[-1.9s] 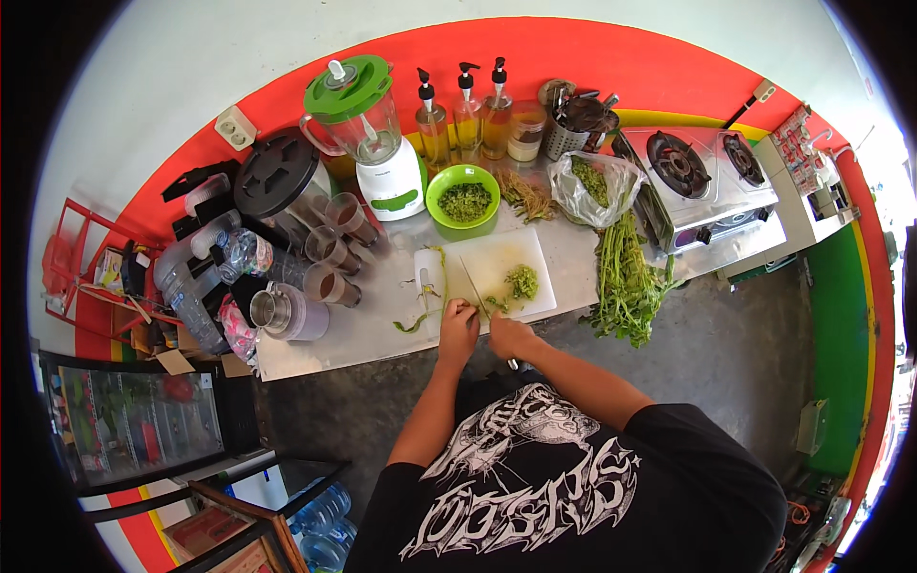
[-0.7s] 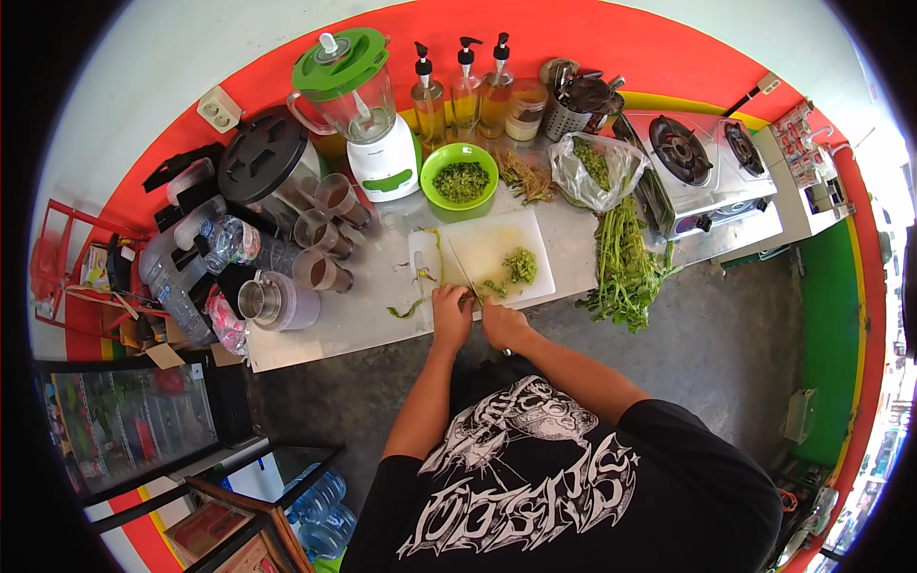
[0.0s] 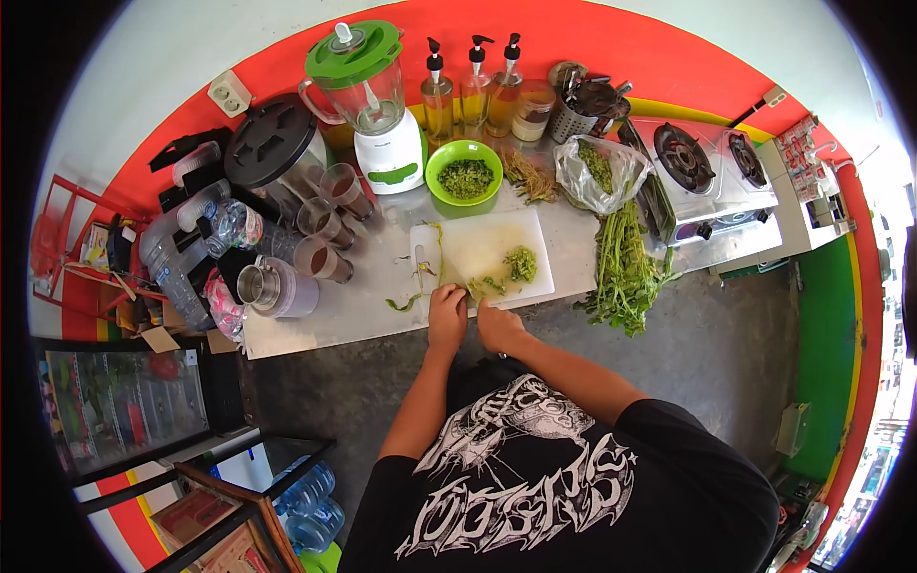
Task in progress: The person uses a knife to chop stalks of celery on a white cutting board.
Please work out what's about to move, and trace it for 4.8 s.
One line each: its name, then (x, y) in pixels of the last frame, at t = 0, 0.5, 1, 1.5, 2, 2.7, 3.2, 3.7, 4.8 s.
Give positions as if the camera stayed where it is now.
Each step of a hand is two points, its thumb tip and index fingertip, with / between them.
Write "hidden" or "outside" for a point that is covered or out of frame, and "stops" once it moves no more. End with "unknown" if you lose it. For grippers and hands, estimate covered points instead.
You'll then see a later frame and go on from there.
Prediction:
kitchen knife: (468, 286) (463, 284) (462, 291) (501, 263) (490, 276) (484, 272) (481, 270) (480, 281) (474, 284)
left hand: (464, 299)/(465, 293) (462, 297)/(461, 291) (461, 300)/(460, 292) (485, 287)/(485, 283) (476, 288)/(482, 284) (478, 287)/(484, 283) (479, 295)/(481, 289) (474, 297)/(475, 291) (471, 300)/(471, 292)
right hand: (483, 327)/(490, 312) (480, 320)/(485, 305) (482, 319)/(485, 308) (510, 307)/(519, 296) (506, 319)/(509, 307) (500, 317)/(506, 304) (499, 318)/(506, 303) (498, 321)/(502, 306) (496, 321)/(498, 306)

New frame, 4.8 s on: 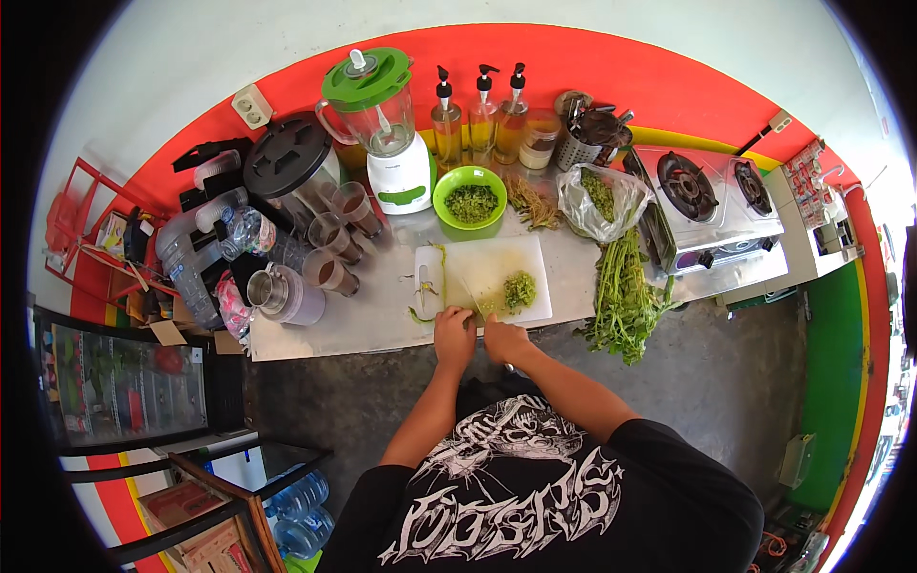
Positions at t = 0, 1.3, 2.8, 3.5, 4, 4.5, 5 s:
kitchen knife: (476, 307) (484, 298) (483, 301) (481, 300) (477, 298) (501, 291) (487, 298)
right hand: (494, 343)/(498, 329) (497, 337)/(503, 321) (499, 340)/(502, 324) (495, 338)/(500, 322) (491, 340)/(496, 325) (508, 328)/(513, 320) (498, 336)/(504, 323)

